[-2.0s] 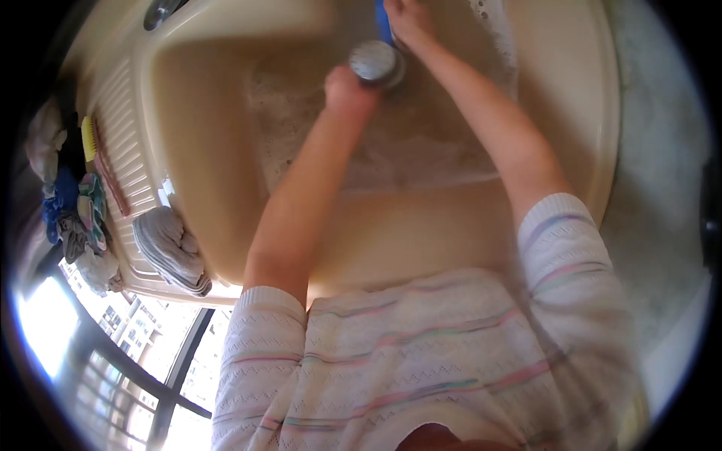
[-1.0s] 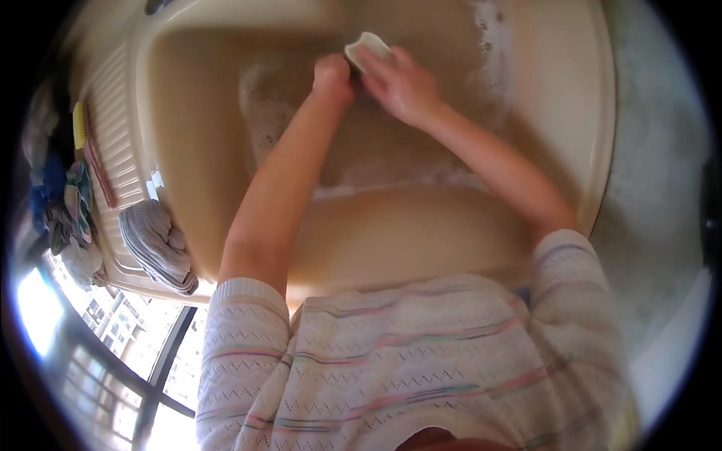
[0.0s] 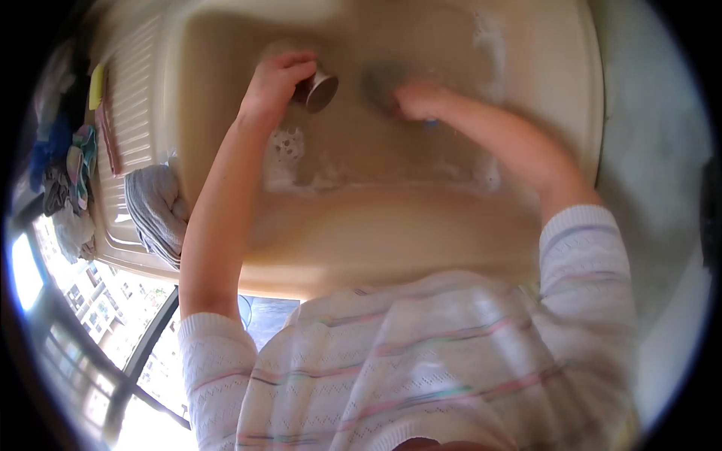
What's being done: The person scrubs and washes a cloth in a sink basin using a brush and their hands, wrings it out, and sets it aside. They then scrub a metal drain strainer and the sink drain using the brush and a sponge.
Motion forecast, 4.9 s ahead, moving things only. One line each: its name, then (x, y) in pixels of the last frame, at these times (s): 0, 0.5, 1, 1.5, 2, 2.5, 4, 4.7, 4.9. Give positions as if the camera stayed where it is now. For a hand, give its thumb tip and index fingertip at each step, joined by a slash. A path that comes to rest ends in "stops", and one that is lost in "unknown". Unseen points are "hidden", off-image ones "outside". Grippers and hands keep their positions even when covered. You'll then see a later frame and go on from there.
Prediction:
metal drain strainer cup: (316, 89) (278, 117) (262, 115) (264, 120) (258, 121) (269, 122) (256, 123) (269, 122) (273, 125)
white scrub brush with blue bristles: (422, 110) (374, 122) (398, 96) (393, 111) (397, 121) (368, 124) (371, 71) (408, 114) (382, 81)
left hand: (311, 62)/(314, 56) (266, 95)/(274, 84) (249, 95)/(258, 81) (256, 95)/(266, 81) (248, 96)/(258, 81) (260, 98)/(269, 86) (246, 97)/(255, 83) (259, 98)/(266, 82) (265, 97)/(273, 82)
right hand: (400, 109)/(405, 107) (365, 111)/(369, 95) (394, 105)/(390, 84) (388, 120)/(388, 102) (381, 126)/(378, 107) (366, 131)/(362, 111) (361, 87)/(362, 68) (402, 128)/(397, 108) (377, 92)/(373, 73)

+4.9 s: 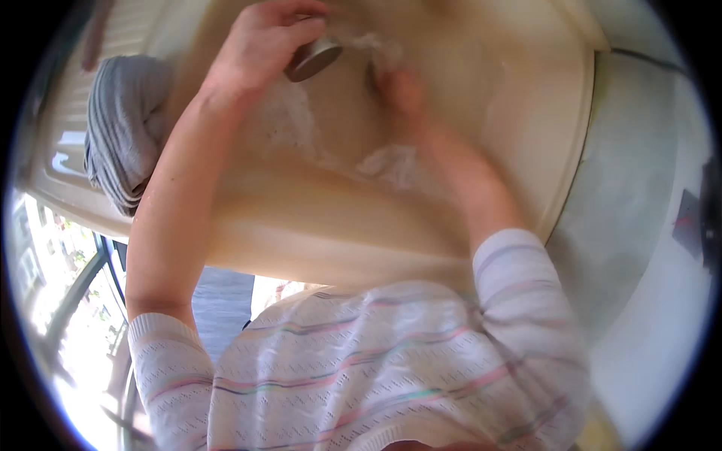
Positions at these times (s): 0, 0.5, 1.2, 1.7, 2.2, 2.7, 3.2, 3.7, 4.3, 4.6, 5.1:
metal drain strainer cup: (312, 55) (310, 51) (306, 61) (294, 60) (309, 39) (314, 50) (331, 49) (321, 48) (294, 60) (306, 59) (310, 58)
white scrub brush with blue bristles: (389, 71) (406, 109) (396, 70) (377, 103) (371, 82) (374, 74) (404, 60) (414, 70) (437, 68) (455, 77) (457, 75)
left hand: (327, 21)/(333, 14) (322, 19)/(327, 14) (321, 29)/(322, 22) (305, 24)/(311, 20) (326, 4)/(329, 2) (326, 12)/(329, 8) (350, 13)/(350, 9) (336, 12)/(339, 12) (304, 31)/(306, 26) (319, 28)/(320, 25) (323, 28)/(326, 24)
right hand: (380, 80)/(383, 61) (399, 127)/(404, 104) (385, 77)/(391, 59) (379, 105)/(382, 84) (372, 108)/(372, 88) (362, 89)/(370, 70) (383, 70)/(393, 50) (403, 86)/(404, 64) (434, 69)/(446, 53) (451, 69)/(464, 57) (439, 77)/(436, 69)

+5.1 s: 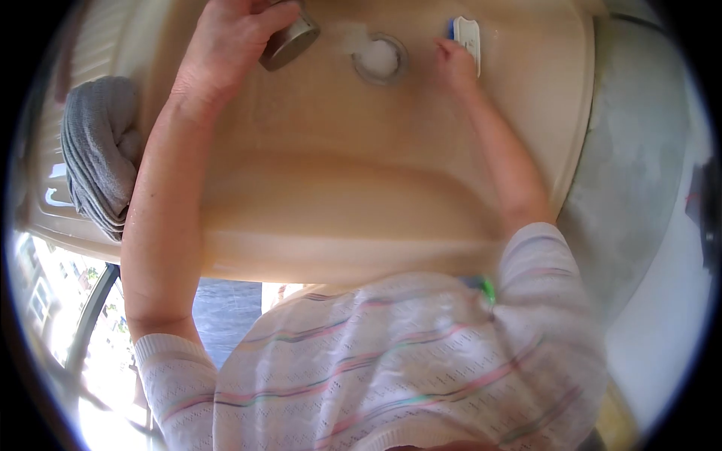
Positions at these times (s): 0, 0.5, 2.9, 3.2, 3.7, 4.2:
white scrub brush with blue bristles: (466, 46) (496, 33) stops
left hand: (299, 4)/(303, 0) (314, 9)/outside (341, 20)/(348, 15) stops
right hand: (437, 49)/(433, 41) (453, 51)/(449, 45) outside (427, 22)/(425, 23) (425, 26)/(426, 27) (423, 33)/(425, 36)

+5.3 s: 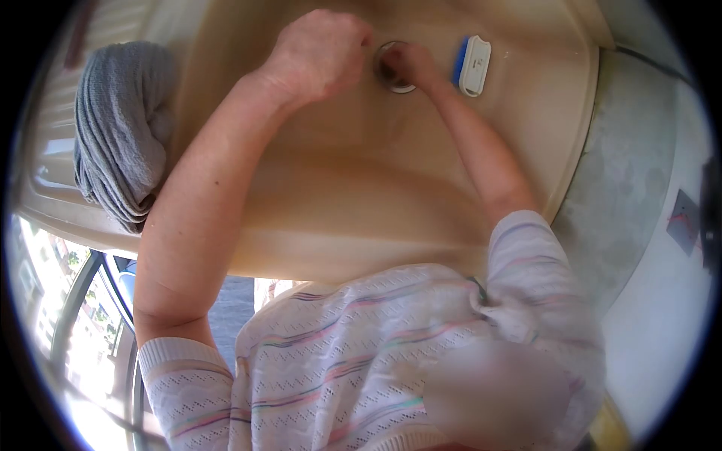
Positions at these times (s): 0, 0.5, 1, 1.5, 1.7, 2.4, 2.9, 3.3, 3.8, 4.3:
right hand: (388, 57)/(388, 56) (396, 44)/(396, 44) (386, 50)/(385, 49) (384, 54)/(383, 54) (381, 60)/(381, 60) (381, 59)/(380, 59) (380, 70)/(381, 71) (392, 58)/(393, 64) (385, 51)/(387, 60) (380, 66)/(382, 68)

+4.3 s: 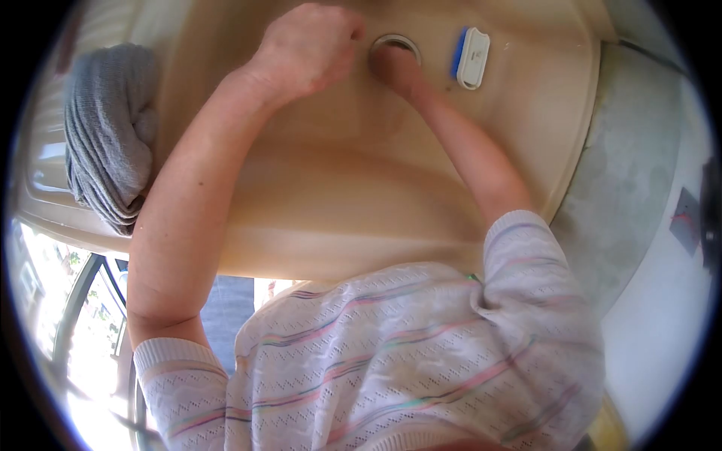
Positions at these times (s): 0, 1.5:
left hand: (345, 45)/(352, 37) (318, 63)/(326, 54)

